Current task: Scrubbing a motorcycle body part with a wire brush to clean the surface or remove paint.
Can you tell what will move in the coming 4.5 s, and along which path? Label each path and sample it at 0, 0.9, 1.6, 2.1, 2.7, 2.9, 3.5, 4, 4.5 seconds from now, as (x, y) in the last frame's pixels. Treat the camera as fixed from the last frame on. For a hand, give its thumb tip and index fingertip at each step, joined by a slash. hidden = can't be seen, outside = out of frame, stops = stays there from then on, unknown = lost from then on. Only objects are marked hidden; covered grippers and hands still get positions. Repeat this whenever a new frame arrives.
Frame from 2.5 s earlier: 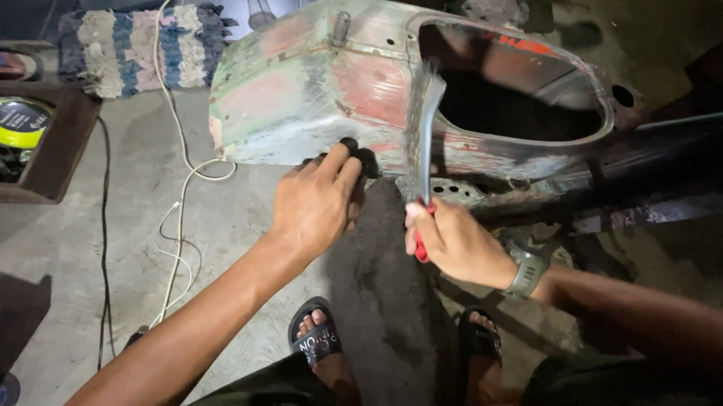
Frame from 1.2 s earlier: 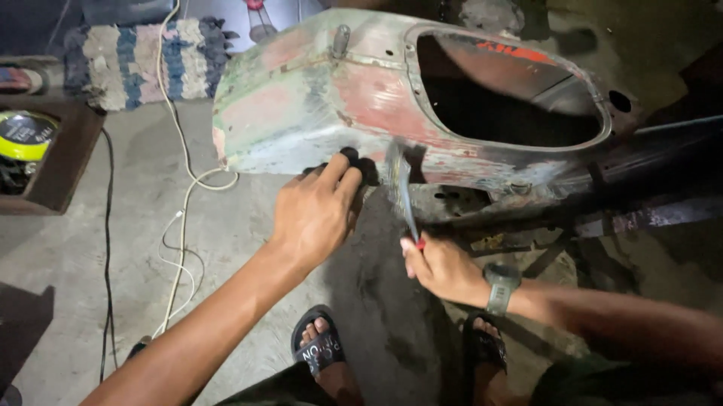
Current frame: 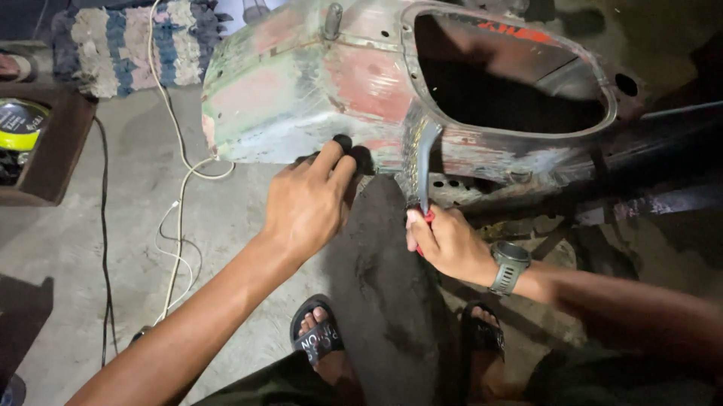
wire brush with red handle: (423, 178) (420, 180) (426, 171) (415, 191) (430, 167) (420, 183) (433, 171) (418, 191) (425, 182)
right hand: (406, 216)/(415, 237) (408, 227)/(413, 245) (414, 215)/(419, 238) (409, 233)/(420, 243) (409, 210)/(420, 222) (408, 226)/(422, 234) (415, 215)/(428, 226) (415, 233)/(426, 241) (422, 226)/(435, 231)

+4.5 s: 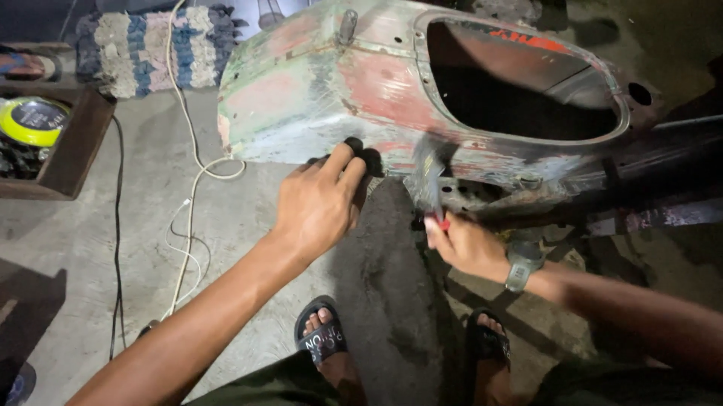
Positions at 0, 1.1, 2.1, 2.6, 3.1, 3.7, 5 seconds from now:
wire brush with red handle: (434, 188) (430, 190) (504, 112) (462, 183) (439, 159) (441, 177) (433, 175)
right hand: (430, 232)/(443, 237) (423, 234)/(431, 246) (477, 167)/(468, 187) (487, 225)/(496, 188) (477, 196)/(474, 164) (477, 215)/(474, 203) (470, 207)/(468, 197)

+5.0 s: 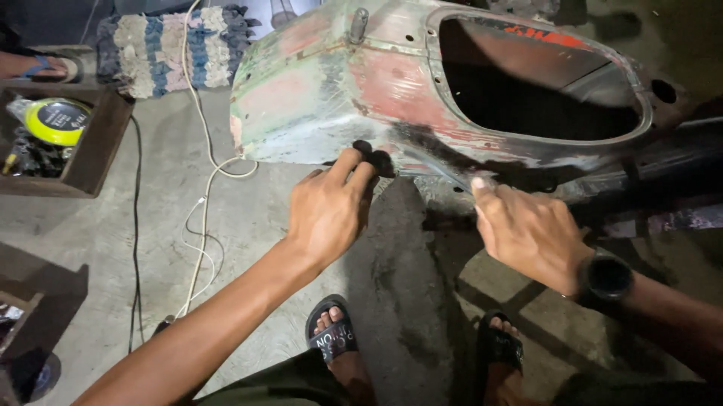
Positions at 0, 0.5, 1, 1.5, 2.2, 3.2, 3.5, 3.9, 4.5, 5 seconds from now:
wire brush with red handle: (446, 170) (475, 173) (430, 155) (453, 170) (481, 179) (471, 177) (508, 185) (457, 171) (395, 152) (434, 175)
left hand: (370, 176)/(372, 176) (356, 191)/(376, 162) (369, 185)/(372, 174) (365, 193)/(372, 175) (373, 192)/(382, 171) (360, 203)/(376, 173) (365, 206)/(387, 165) (354, 224)/(366, 181) (236, 346)/(198, 360) (286, 247)/(239, 235)
right hand: (484, 204)/(482, 194) (505, 203)/(508, 182) (468, 185)/(467, 178) (489, 197)/(488, 188) (512, 201)/(515, 192) (505, 196)/(506, 186) (530, 206)/(542, 180) (490, 183)/(486, 165) (422, 165)/(420, 156) (456, 198)/(458, 184)

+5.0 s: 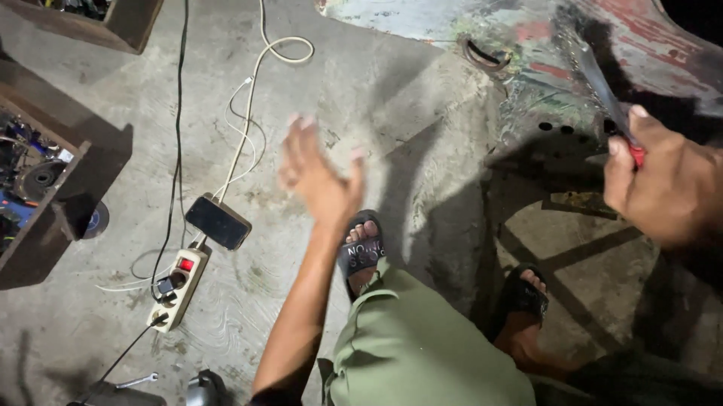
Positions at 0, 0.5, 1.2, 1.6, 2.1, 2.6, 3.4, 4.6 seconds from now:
wire brush with red handle: (606, 96) (602, 84) (713, 110) (664, 104) (638, 95) (620, 114) (634, 126) (637, 130)
left hand: (359, 149)/(309, 119) (529, 96)/(492, 18) (559, 116)/(561, 44) (552, 126)/(546, 80) (540, 109)/(525, 94) (511, 80)/(512, 100) (508, 72)/(507, 101) (520, 71)/(520, 99)
right hand: (623, 137)/(642, 116) (616, 130)/(646, 130) outside (697, 142)/(708, 137) (662, 136)/(671, 152) (636, 157)/(652, 156) (644, 176)/(669, 168) (648, 179)/(670, 171)

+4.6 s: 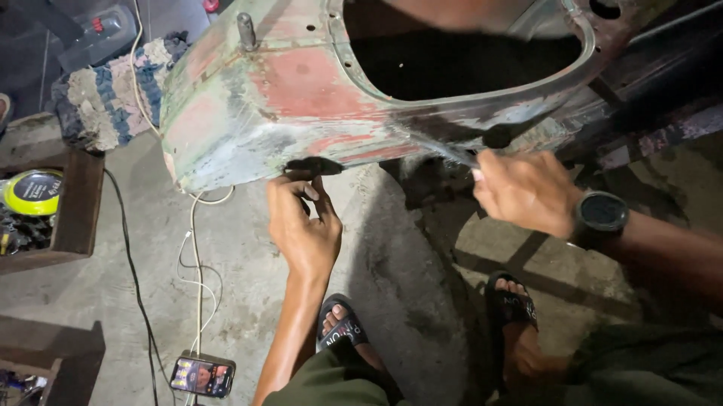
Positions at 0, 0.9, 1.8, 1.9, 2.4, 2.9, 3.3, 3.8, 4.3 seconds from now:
wire brush with red handle: (450, 151) (431, 158) (418, 158) (412, 157) (420, 155) (428, 158) (441, 156) (440, 155) (431, 152)
right hand: (480, 180)/(491, 167) (465, 182)/(479, 176) (455, 185)/(459, 171) (451, 185)/(457, 173) (457, 180)/(462, 169) (463, 179)/(471, 175) (480, 179)/(490, 174) (473, 177)/(483, 168) (468, 183)/(479, 171)

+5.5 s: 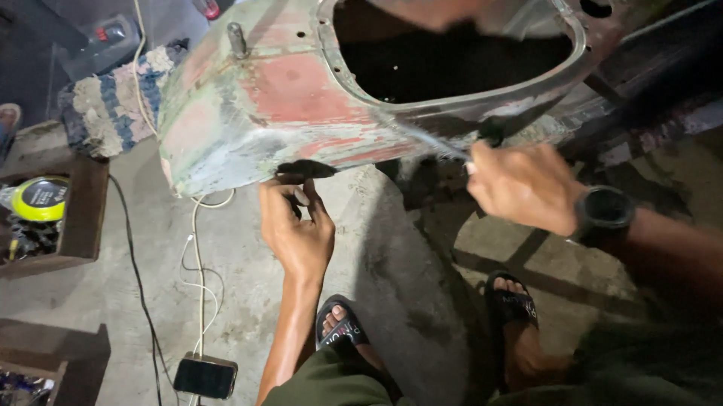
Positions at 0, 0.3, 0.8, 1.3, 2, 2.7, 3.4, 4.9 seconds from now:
wire brush with red handle: (437, 143) (444, 137) (450, 139) (443, 138) (460, 135) (426, 142) (418, 125) (444, 152)
left hand: (302, 178)/(305, 203) (302, 178)/(308, 201) (306, 184)/(302, 194) (298, 173)/(300, 200) (309, 185)/(302, 198) (310, 182)/(315, 191) (311, 177)/(308, 178) (315, 171)/(312, 175)
right hand: (473, 176)/(485, 161) (480, 169)/(492, 158) (485, 169)/(493, 156) (476, 171)/(489, 157) (498, 167)/(508, 158) (463, 177)/(476, 159) (450, 167)/(460, 154) (460, 191)/(470, 183)

